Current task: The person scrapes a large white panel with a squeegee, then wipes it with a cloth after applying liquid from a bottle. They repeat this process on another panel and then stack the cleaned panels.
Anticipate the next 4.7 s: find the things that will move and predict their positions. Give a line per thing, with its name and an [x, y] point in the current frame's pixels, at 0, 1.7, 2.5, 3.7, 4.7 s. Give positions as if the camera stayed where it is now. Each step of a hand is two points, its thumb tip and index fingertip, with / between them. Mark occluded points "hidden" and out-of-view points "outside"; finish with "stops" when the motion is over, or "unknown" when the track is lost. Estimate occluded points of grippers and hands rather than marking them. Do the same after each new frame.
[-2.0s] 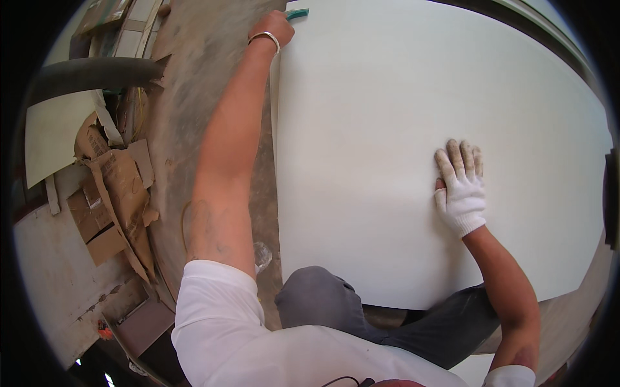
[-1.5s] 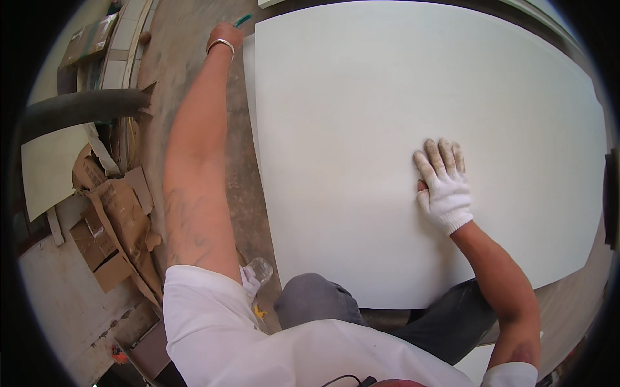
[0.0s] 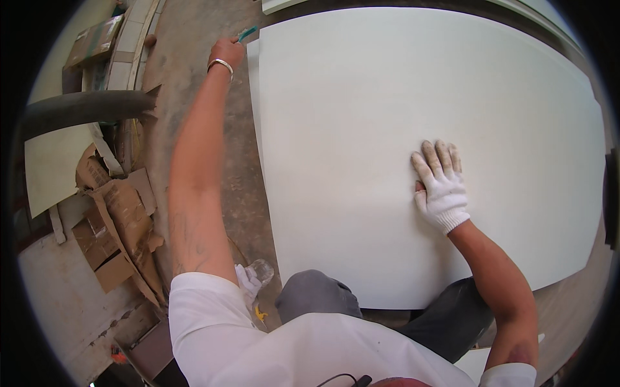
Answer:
teal scraper squeegee: [247, 33] [257, 292] [285, 357] [519, 260] [468, 283]
left hand: [237, 43]/[238, 39] [276, 296]/[252, 287] [278, 359]/[270, 355] [309, 309]/[298, 302] [320, 293]/[317, 279]
right hand: [424, 184]/[417, 154] [323, 318]/[296, 301] [309, 362]/[289, 351] [526, 284]/[511, 255] [476, 301]/[473, 281]

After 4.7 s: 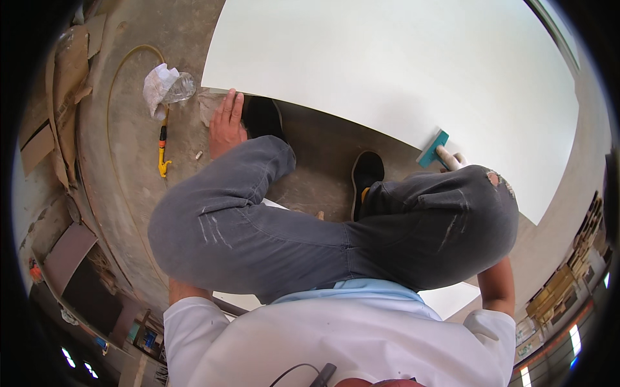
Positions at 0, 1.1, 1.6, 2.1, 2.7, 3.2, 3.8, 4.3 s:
teal scraper squeegee: [435, 149] [365, 108] [279, 81] [201, 115] [376, 122] [560, 220] [494, 223] [469, 109]
left hand: [238, 124]/[241, 92] [246, 174]/[235, 153] [273, 217]/[261, 204] [283, 242]/[272, 233] [250, 91]/[245, 94] [248, 163]/[244, 165] [228, 91]/[218, 57] [286, 193]/[269, 176]
right hand: [443, 177]/[441, 149] [394, 123]/[373, 105] [308, 92]/[281, 75] [226, 115]/[200, 95] [434, 136]/[390, 107] [552, 239]/[564, 220] [485, 230]/[485, 223] [485, 130]/[485, 88]

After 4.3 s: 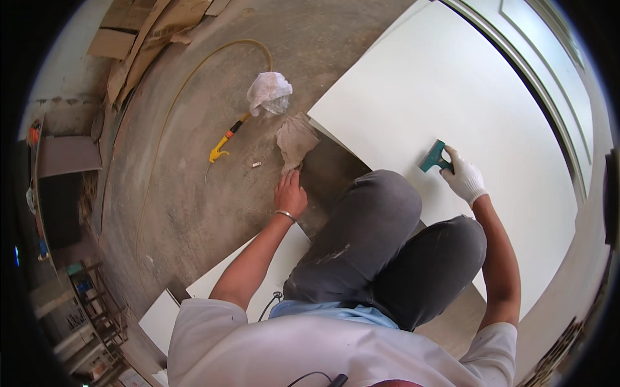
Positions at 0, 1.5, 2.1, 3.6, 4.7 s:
teal scraper squeegee: [436, 158] [333, 104] [427, 208] [406, 180] [469, 244]
left hand: [300, 187]/[295, 170] [298, 211]/[296, 213] [284, 209]/[283, 210] [389, 168]/[410, 180] [466, 232]/[469, 242]
right hand: [445, 172]/[448, 147] [350, 106]/[333, 93] [429, 204]/[427, 202] [482, 354]/[490, 345] [376, 327]/[379, 337]

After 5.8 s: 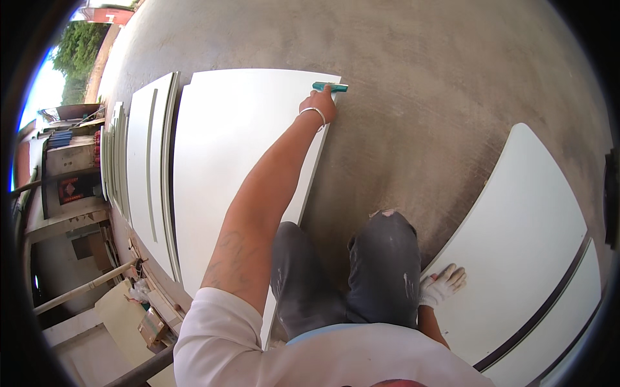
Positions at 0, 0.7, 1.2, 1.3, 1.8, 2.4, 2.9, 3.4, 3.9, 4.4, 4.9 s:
teal scraper squeegee: [329, 88] [346, 102] [380, 89] [380, 84] [380, 85] [335, 53] [242, 53] [217, 54] [217, 41] [212, 60] [198, 107]
left hand: [326, 102]/[325, 86] [353, 115]/[340, 101] [328, 113]/[326, 106] [282, 128]/[272, 122] [267, 155]/[253, 145] [263, 146]/[249, 139] [270, 147]/[254, 138] [272, 147]/[256, 138] [268, 141]/[250, 131] unknown
right hand: [437, 277]/[456, 264] [459, 230]/[474, 218] [376, 89]/[377, 94] [379, 88]/[384, 93] [391, 95]/[386, 76] [347, 54]/[339, 49] [245, 46]/[245, 48] [220, 46]/[218, 50] [219, 31]/[214, 39] [214, 47]/[210, 58] [195, 94]/[195, 106]

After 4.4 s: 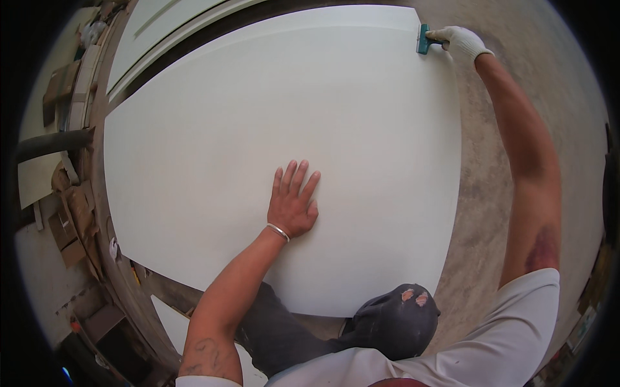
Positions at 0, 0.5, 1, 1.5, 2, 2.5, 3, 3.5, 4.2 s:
teal scraper squeegee: [425, 39] [347, 27] [278, 30] [236, 43] [421, 60] [496, 216] [422, 109] [423, 38] [490, 153]
right hand: [449, 44]/[428, 34] [363, 21]/[342, 21] [274, 26]/[261, 31] [218, 48]/[216, 45] [420, 79]/[423, 60] [488, 224]/[494, 218] [419, 132]/[428, 113] [434, 43]/[435, 43] [481, 170]/[502, 164]

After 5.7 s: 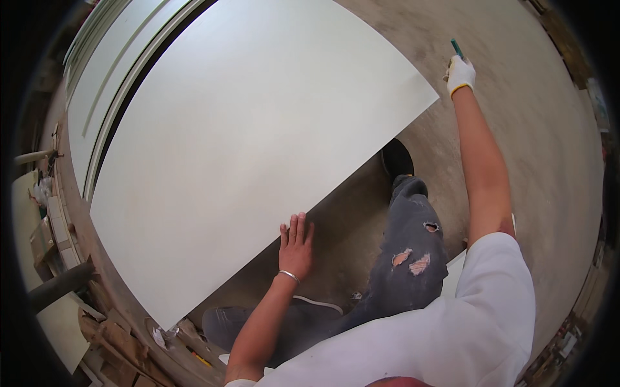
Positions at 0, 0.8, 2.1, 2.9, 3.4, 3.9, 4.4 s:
teal scraper squeegee: [457, 50] [334, 127] [222, 348] stops
clear plastic bottle: hidden [170, 327] [170, 327] [170, 327] [170, 327] [172, 325] [180, 354]
white cloth: [159, 337] [159, 337] [159, 337] [159, 337] [159, 337] [160, 334] [157, 377]
left hand: [308, 247]/[309, 223] [309, 242]/[306, 216] [261, 329]/[253, 328] [242, 354]/[232, 353] [196, 324]/[198, 327] [174, 319]/[176, 323] [178, 334]/[172, 339]
right hand: [451, 56]/[452, 53] [356, 202]/[355, 123] [196, 285]/[180, 268] [186, 282]/[178, 281] [183, 267]/[166, 269] [186, 266]/[171, 266] [172, 353]/[151, 355]

